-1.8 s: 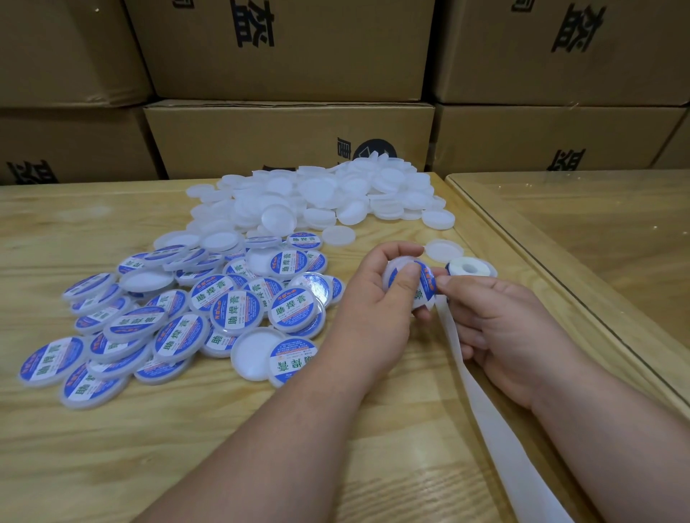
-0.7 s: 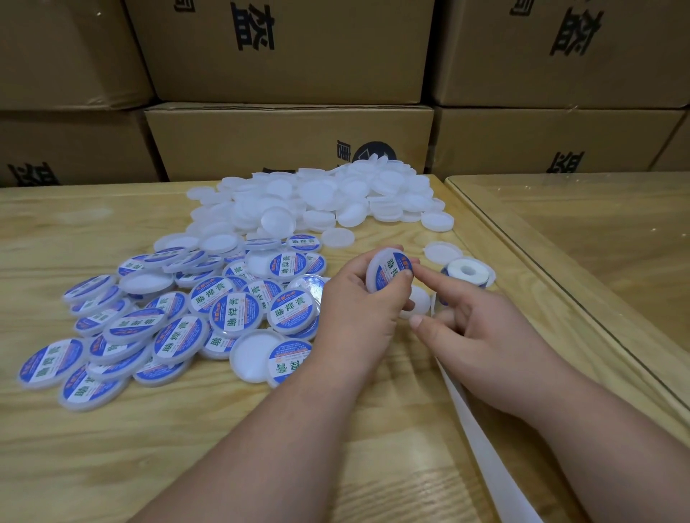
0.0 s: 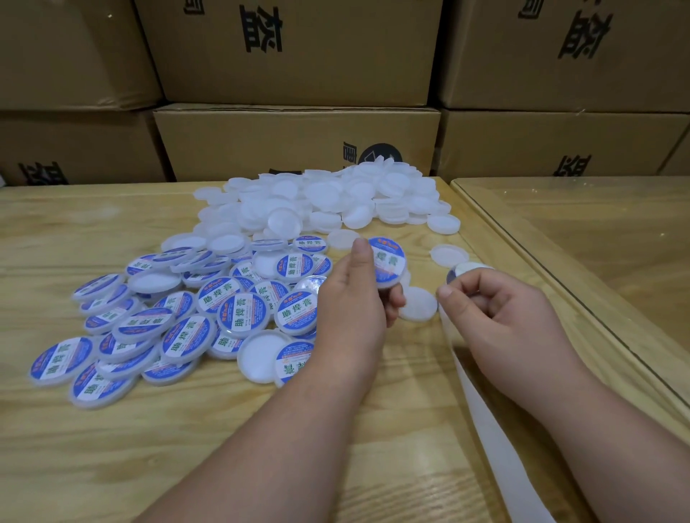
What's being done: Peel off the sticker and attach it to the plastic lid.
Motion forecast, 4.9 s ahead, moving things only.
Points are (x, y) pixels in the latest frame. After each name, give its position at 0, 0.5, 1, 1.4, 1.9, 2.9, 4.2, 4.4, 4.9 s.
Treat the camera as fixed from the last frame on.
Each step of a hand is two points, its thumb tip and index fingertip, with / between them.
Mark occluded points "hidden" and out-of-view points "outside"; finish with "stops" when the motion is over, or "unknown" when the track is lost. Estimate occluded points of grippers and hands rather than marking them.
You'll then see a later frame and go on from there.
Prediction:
round plastic lid: (384, 262) (306, 239) (272, 254) (247, 264) stops
round plastic lid: (417, 304) (417, 304) (417, 304) (417, 304) (417, 307) (418, 312) (405, 292) (411, 297) (432, 321)
round blue sticker: (385, 262) (307, 239) (272, 253) (247, 263) stops
sticker roll with backing strip: (470, 274) (465, 276) (464, 276) (464, 275) (466, 275) (470, 278) (456, 278) (454, 278) (496, 275)
left hand: (360, 237)/(394, 265) (298, 221)/(302, 204) (345, 269)/(343, 242) (328, 294)/(344, 275) (447, 307)/(433, 261) (425, 313)/(421, 300) (434, 280)/(421, 271) (419, 301)/(423, 270) (443, 331)/(469, 312)
right hand: (437, 288)/(447, 306) (437, 291)/(447, 318) (434, 294)/(445, 322) (438, 291)/(447, 317) (450, 285)/(453, 305) (437, 291)/(451, 320) (454, 331)/(404, 296) (456, 341)/(409, 297) (461, 318)/(455, 307)

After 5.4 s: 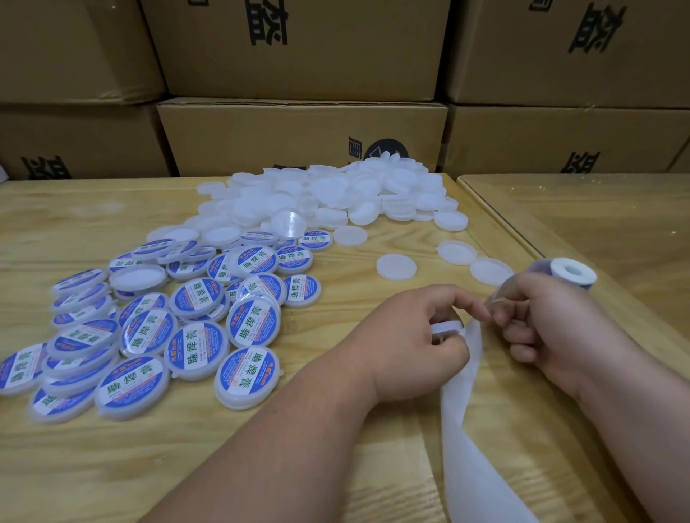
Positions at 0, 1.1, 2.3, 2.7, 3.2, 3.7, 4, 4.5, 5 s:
round plastic lid: (445, 328) (425, 298) (382, 274) (388, 276) (404, 295) (410, 288) (418, 293) (423, 296) (401, 274)
round blue sticker: hidden (458, 311) (427, 288) (440, 278) (450, 274) (441, 290) (428, 296) (427, 298) (402, 274)
left hand: (454, 340)/(492, 321) (481, 322)/(467, 270) (407, 283)/(430, 262) (416, 281)/(439, 273) (419, 262)/(445, 266) (402, 270)/(437, 263) (407, 282)/(447, 269) (431, 273)/(459, 266) (438, 277)/(425, 255)
right hand: (502, 302)/(493, 300) (449, 292)/(440, 318) (500, 319)/(468, 281) (466, 285)/(470, 274) (461, 287)/(466, 286) (471, 298)/(467, 308) (452, 299)/(453, 320) (451, 296)/(444, 314) (462, 273)/(469, 292)

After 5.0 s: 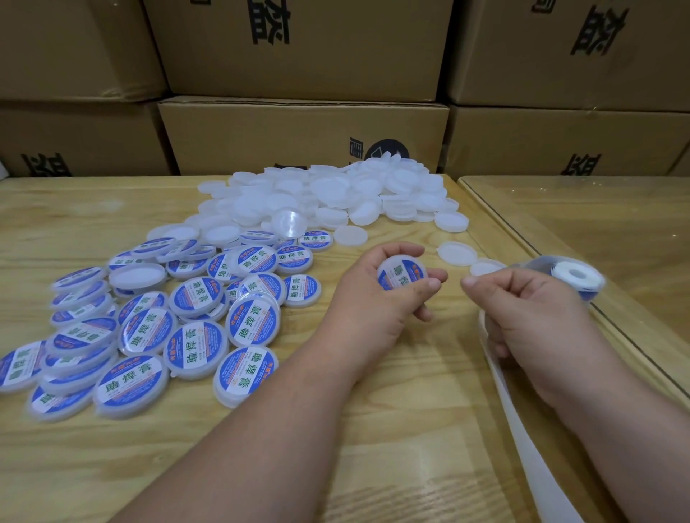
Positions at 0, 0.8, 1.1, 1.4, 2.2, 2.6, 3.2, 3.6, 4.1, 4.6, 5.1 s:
round plastic lid: (401, 275) (343, 282) (322, 285) stops
round plastic lid: (393, 265) (393, 265) (393, 265) (413, 290) (407, 289) (401, 277) (404, 285) (402, 283) (424, 295) (414, 290) (385, 270)
round blue sticker: (402, 275) (343, 281) (322, 283) stops
round blue sticker: hidden hidden hidden hidden (445, 304) (447, 301) (456, 286) (449, 303) (450, 307) (444, 296) (428, 272)
sticker roll with backing strip: (576, 281) (573, 278) (573, 278) (573, 279) (564, 286) (559, 287) (558, 285) stops
left hand: (439, 278)/(426, 256) (342, 248)/(270, 222) (443, 310)/(433, 259) (431, 299)/(419, 269) (415, 291)/(425, 255) (419, 271)/(434, 272) (442, 287)/(443, 280) (428, 289)/(436, 277) (469, 319)/(459, 294) (432, 293)/(447, 279) (402, 279)/(427, 266)
right hand: (463, 274)/(470, 294) (501, 283)/(495, 313) (481, 273)/(499, 314) (481, 300)/(497, 324) (447, 321)/(436, 316) (448, 327)/(440, 314) (461, 269)/(436, 293) (445, 303)/(445, 310) (464, 313)/(439, 311) (461, 314)/(445, 296) (470, 288)/(467, 256)

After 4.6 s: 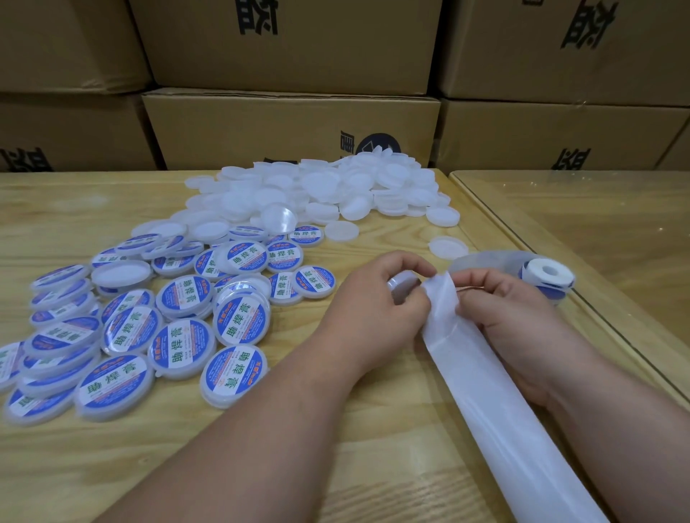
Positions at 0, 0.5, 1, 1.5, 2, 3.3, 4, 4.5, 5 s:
round plastic lid: (402, 285) (373, 265) (385, 273) (382, 277) (399, 279) (375, 255) (281, 235) (235, 277) (235, 277)
round blue sticker: (434, 291) (418, 267) (424, 281) (444, 258) (410, 283) (376, 255) (281, 235) (235, 274) (235, 274)
left hand: (423, 288)/(437, 274) (392, 274)/(417, 261) (402, 279)/(430, 278) (372, 259)/(395, 248) (390, 266)/(427, 254) (407, 243)/(402, 244) (309, 220)/(324, 221) (400, 278)/(414, 244) (404, 242)/(361, 202)
right hand: (452, 308)/(436, 291) (460, 282)/(457, 250) (445, 285)/(453, 261) (449, 279)/(471, 261) (430, 294)/(459, 276) (462, 276)/(464, 272) (471, 274)/(472, 272) (476, 273)/(472, 281) (464, 277)/(463, 287)

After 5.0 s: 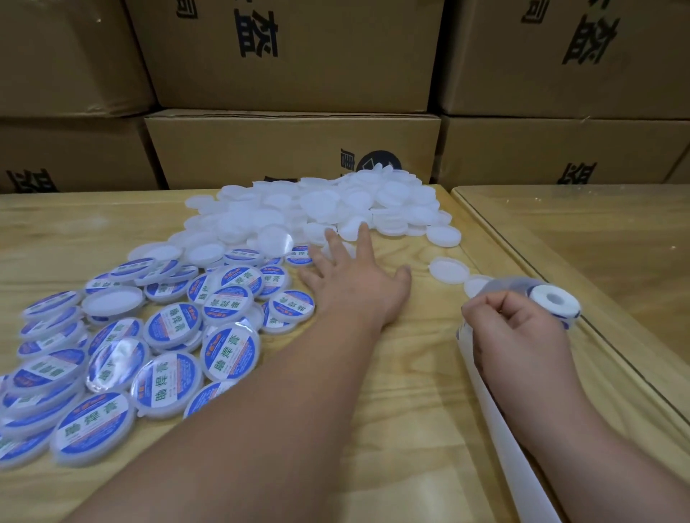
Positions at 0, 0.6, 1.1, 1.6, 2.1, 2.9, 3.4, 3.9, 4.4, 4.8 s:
round plastic lid: hidden hidden hidden hidden hidden (383, 363) (345, 336) (368, 347) (377, 348) (359, 332)
round blue sticker: hidden hidden hidden hidden hidden (457, 319) (435, 349) (421, 330) (417, 345) (398, 324)
sticker roll with backing strip: (553, 305) (543, 275) (542, 276) (563, 299) (562, 304) (558, 312) (554, 335) (548, 340) (542, 339) (541, 334)
bunch of blank plastic lids: (385, 209) (385, 209) (404, 218) (423, 270) (434, 278) (400, 283) stops
left hand: (403, 265)/(359, 223) (432, 162)/(393, 149) (432, 204)/(401, 198) (462, 245)/(436, 237) (424, 254)/(409, 210) (392, 374)/(381, 299) (327, 305)/(367, 294) (433, 368)/(399, 334) (432, 355)/(423, 336) (388, 328)/(398, 314)
right hand: (463, 306)/(462, 319) (453, 307)/(450, 303) (462, 299)/(474, 279) (460, 297)/(484, 299) (460, 326)/(471, 332) (466, 328)/(462, 334) (448, 360)/(441, 361) (416, 330)/(422, 340) (426, 353)/(426, 343) (441, 354)/(432, 332)

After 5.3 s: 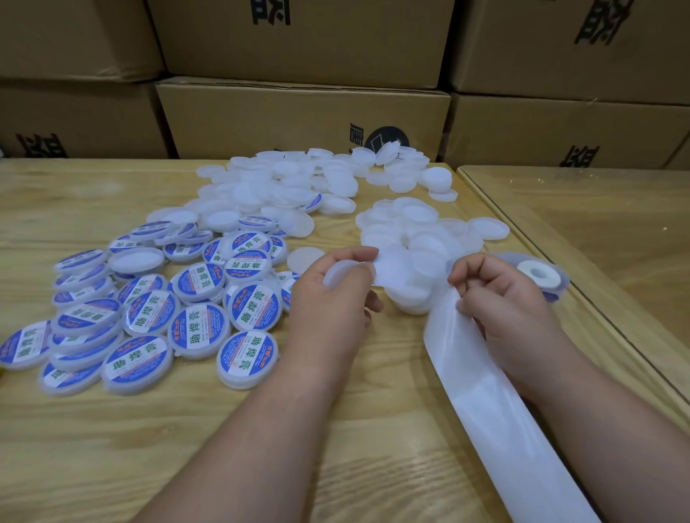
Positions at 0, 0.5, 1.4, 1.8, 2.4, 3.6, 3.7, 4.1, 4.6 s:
round plastic lid: (346, 275) (366, 282) (365, 282) (382, 288) (386, 288) (350, 259) (331, 248) (297, 249) (233, 301)
round blue sticker: (391, 265) (418, 270) (426, 259) (392, 291) (395, 290) (351, 258) (331, 247) (297, 249) (232, 300)
sticker roll with backing strip: (538, 278) (540, 282) (540, 282) (540, 282) (540, 282) hidden hidden hidden (516, 266)
left hand: (372, 271)/(385, 253) (394, 271)/(411, 267) (352, 270)/(369, 251) (369, 273)/(402, 259) (398, 248)/(409, 256) (319, 239)/(352, 266) (320, 242)/(339, 246) (326, 230)/(333, 232) (261, 240)/(273, 226)
right hand: (461, 303)/(452, 289) (442, 285)/(453, 254) (434, 275)/(450, 256) (411, 297)/(424, 266) (412, 295)/(426, 268) (474, 265)/(468, 267) (472, 267)/(467, 266) (468, 271)/(464, 276) (452, 270)/(471, 298)

